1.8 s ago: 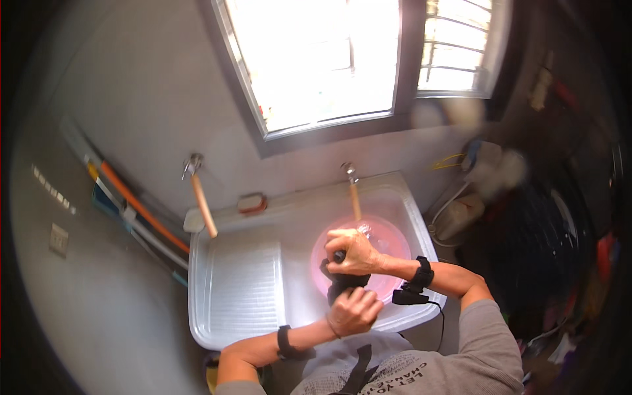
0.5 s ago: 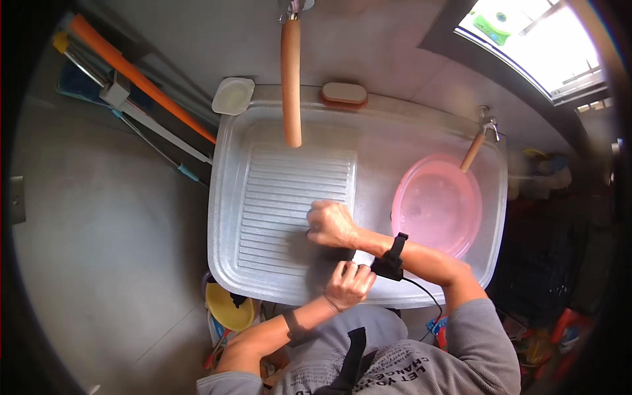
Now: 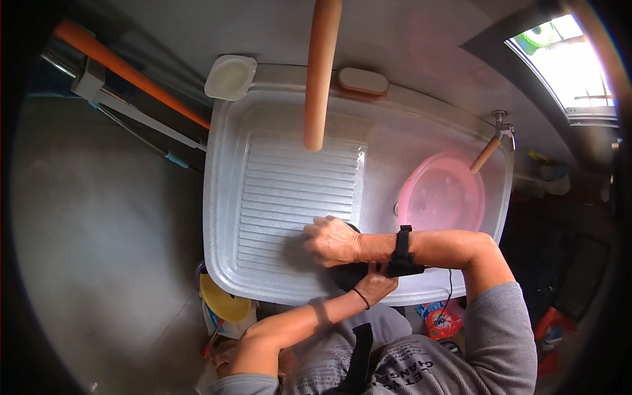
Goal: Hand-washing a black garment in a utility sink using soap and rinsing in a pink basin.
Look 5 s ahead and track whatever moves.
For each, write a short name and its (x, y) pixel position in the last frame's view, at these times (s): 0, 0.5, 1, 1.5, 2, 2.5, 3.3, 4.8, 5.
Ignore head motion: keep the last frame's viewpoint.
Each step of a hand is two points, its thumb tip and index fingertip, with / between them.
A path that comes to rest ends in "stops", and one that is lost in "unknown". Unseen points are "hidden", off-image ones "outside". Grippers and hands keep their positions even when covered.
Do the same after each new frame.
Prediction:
black garment: (348, 270) (350, 268) (349, 267) (345, 249) (336, 273) (441, 355) (463, 359) (475, 385) (453, 371)
left hand: (390, 274)/(389, 267) (396, 269)/(399, 260) (396, 267)/(399, 253) (389, 255)/(386, 249) (288, 228)/(280, 224) (439, 376)/(452, 364) (497, 383)/(502, 378) (491, 388)/(497, 381) outside/(477, 393)
right hand: (319, 258)/(317, 248) (318, 253)/(316, 244) (318, 249)/(316, 243) (326, 231)/(324, 223) (381, 292)/(387, 287) (400, 369)/(406, 373) (392, 361)/(396, 357) (423, 351)/(414, 341) (431, 357)/(435, 344)

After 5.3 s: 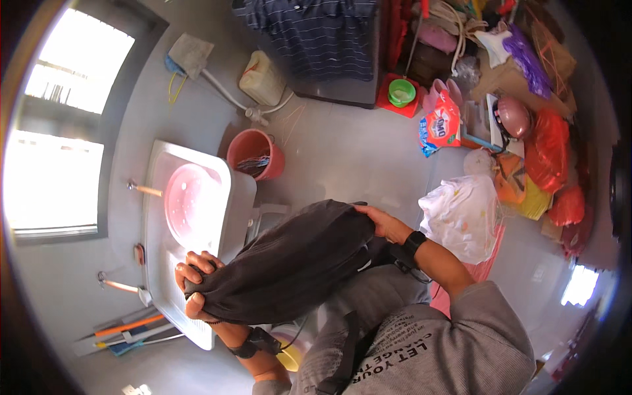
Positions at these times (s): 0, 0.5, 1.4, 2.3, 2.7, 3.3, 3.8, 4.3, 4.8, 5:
black garment: (286, 262) (246, 284) (288, 222) (340, 216) (350, 220) (337, 207) (335, 226) (346, 289) (308, 297) (293, 292)
pale pink plastic hanger: (292, 122) (292, 122) (292, 122) (292, 122) (292, 127) (289, 111) (218, 86) (194, 196) (203, 206) (206, 203)
left hand: (196, 298)/(195, 281) (216, 311)/(216, 300) (262, 261)/(272, 256) (331, 221)/(340, 220) (342, 223)/(351, 223) (324, 218)/(333, 218) (346, 245)/(353, 240) (356, 302)/(357, 295) (317, 321)/(322, 313) (298, 313)/(305, 306)
right hand: (352, 204)/(344, 214) (375, 198)/(380, 194) (356, 117)/(360, 118) (311, 114)/(309, 111) (305, 112)/(305, 109) (322, 103)/(322, 102) (264, 67)/(259, 67) (201, 177)/(202, 175) (203, 188)/(203, 181) (211, 207)/(216, 204)

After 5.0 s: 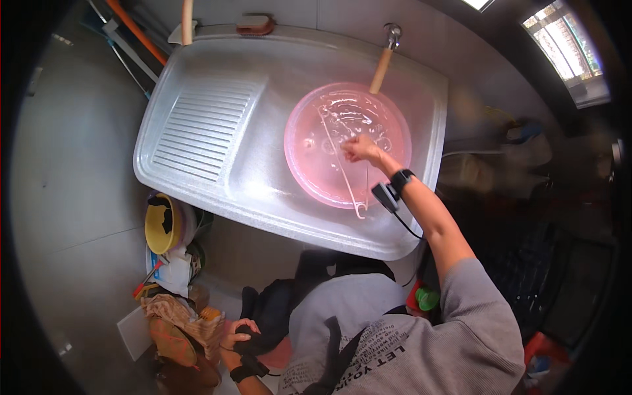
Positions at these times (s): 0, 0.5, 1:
black garment: (267, 316) (246, 292) (182, 294)
pale pink plastic hanger: (350, 158) (356, 182) (357, 168)
left hand: (252, 336)/(258, 331) (222, 314)/(232, 312) (150, 325)/(153, 313)
right hand: (340, 152)/(344, 154) (375, 181)/(377, 179) (378, 166)/(380, 164)

